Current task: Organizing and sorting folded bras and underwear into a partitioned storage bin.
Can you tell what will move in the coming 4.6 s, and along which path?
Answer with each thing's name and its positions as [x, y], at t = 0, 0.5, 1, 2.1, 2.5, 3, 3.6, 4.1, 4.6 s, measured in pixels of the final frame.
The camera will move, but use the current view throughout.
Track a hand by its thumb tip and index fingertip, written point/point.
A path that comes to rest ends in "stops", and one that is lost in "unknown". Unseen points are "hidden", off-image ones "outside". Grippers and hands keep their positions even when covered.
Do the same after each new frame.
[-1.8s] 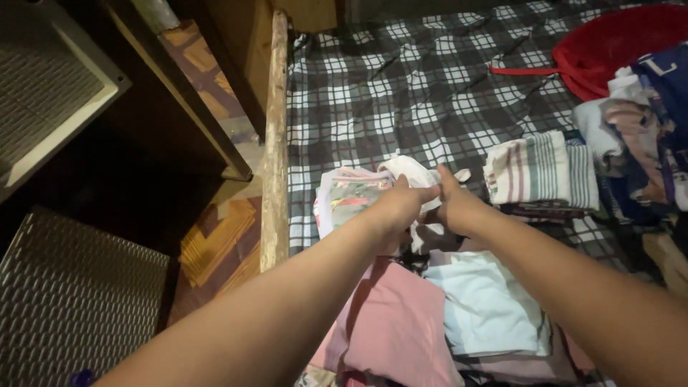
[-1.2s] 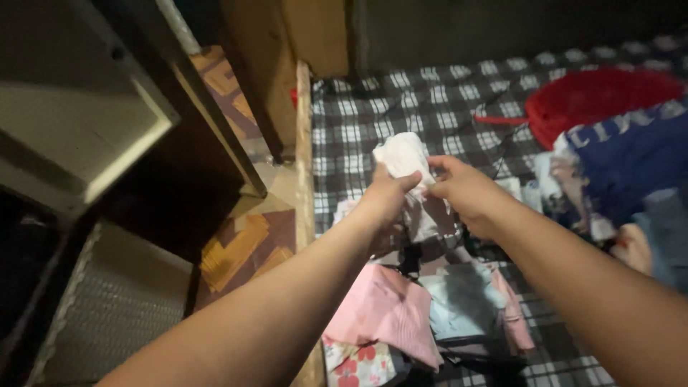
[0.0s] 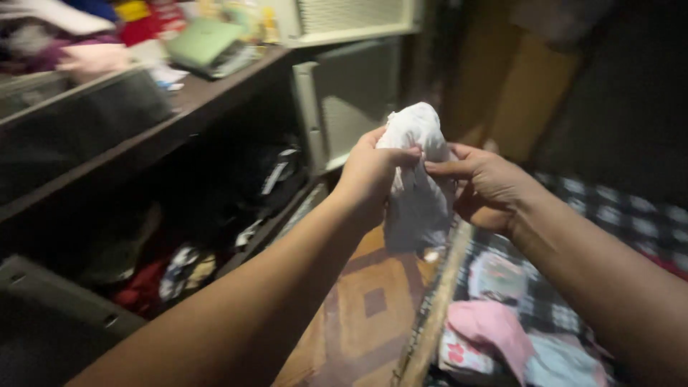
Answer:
white bra: [416, 170] [153, 137] [58, 60] [77, 15] [82, 24] [87, 43] [100, 58] [91, 51] [90, 46]
left hand: [420, 150]/[423, 136] [151, 89]/[202, 102] [35, 36]/[79, 32] [24, 5]/[50, 21] [82, 48]/[84, 58] [76, 36]/[57, 28] [85, 77]/[84, 81] [78, 55]/[73, 55] [101, 55]/[71, 49]
right hand: [430, 165]/[418, 151] [184, 118]/[180, 100] [77, 30]/[73, 29] outside outside [94, 35]/[87, 28] [107, 56]/[95, 54] [102, 47]/[93, 34] [109, 54]/[107, 46]

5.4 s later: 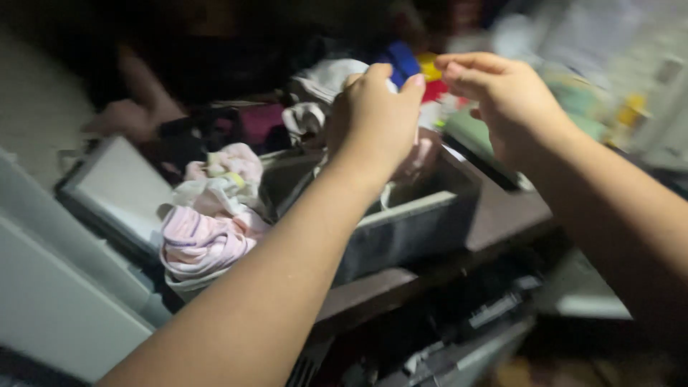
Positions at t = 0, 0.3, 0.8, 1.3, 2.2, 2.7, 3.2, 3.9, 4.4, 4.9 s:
left hand: [419, 79]/[392, 75] [572, 179]/[540, 142] unknown
right hand: [452, 71]/[442, 64] [622, 187]/[597, 168] unknown

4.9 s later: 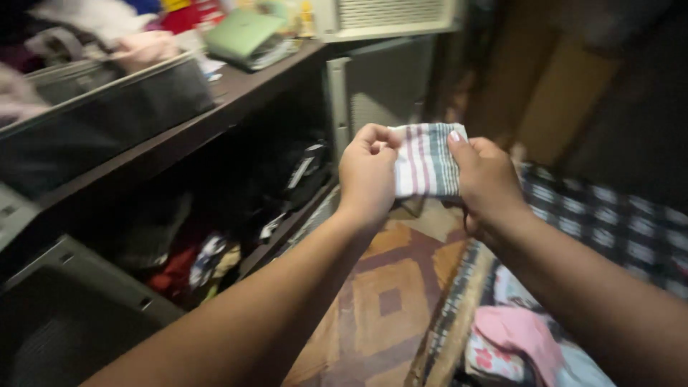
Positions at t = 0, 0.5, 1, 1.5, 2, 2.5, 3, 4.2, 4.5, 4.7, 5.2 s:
folded white, pink and green striped underwear: [427, 160] [164, 70] [28, 34] [42, 27] [19, 49] hidden hidden hidden hidden hidden hidden
left hand: [393, 150]/[400, 145] [153, 80]/[160, 60] [13, 48]/outside [26, 30]/[30, 28] [14, 44]/outside [10, 59]/outside outside [22, 85]/[18, 94] [43, 80]/[39, 92] [65, 101]/[41, 90] [43, 122]/[38, 119]
right hand: [454, 135]/[441, 152] [190, 67]/[191, 55] [56, 33]/[44, 23] [85, 36]/[59, 26] [45, 64]/[44, 72] [51, 99]/[58, 98] [15, 76]/outside outside outside outside outside

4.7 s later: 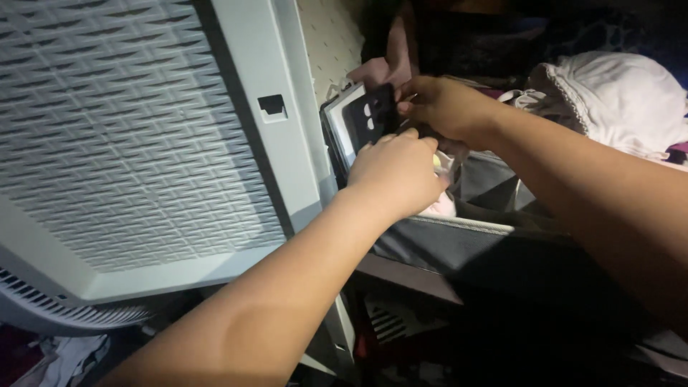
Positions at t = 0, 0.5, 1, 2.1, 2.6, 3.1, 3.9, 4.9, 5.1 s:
black makeup palette: [373, 116] [363, 135] stops
left hand: [442, 180]/[435, 150] [408, 172]/[409, 162] [481, 144]/[478, 118] outside unknown
right hand: [403, 110]/[399, 103] [406, 121]/[405, 116] [533, 163]/[505, 142] unknown

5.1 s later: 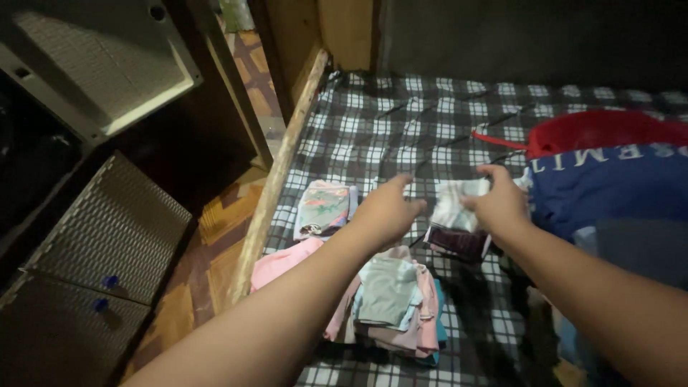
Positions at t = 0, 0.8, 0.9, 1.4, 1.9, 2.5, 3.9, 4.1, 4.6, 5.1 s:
folded white, pink and green striped underwear: [458, 204] outside outside hidden hidden hidden hidden hidden hidden hidden
left hand: [425, 207]/[408, 179] outside outside unknown
right hand: [462, 204]/[483, 170] outside outside unknown

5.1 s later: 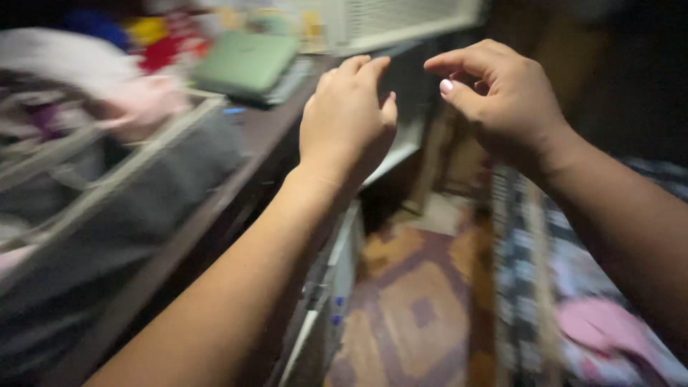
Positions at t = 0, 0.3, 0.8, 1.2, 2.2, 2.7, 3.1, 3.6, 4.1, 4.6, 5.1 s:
folded maroon striped underwear: hidden outside outside outside outside outside [668, 292] outside outside [638, 215] [411, 209]
stack of folded dark blue underwear: hidden hidden outside outside outside outside [662, 315] outside outside hidden hidden
left hand: [392, 97]/[383, 62] [617, 160]/[611, 112] outside outside outside/[673, 283] outside [653, 296]/[642, 301] [676, 298]/[666, 294] outside [591, 213]/[568, 201] [365, 204]/[355, 199]
right hand: [446, 88]/[436, 67] outside outside outside outside outside [682, 303]/[672, 299] outside outside [654, 209]/[638, 184] [438, 184]/[422, 176]

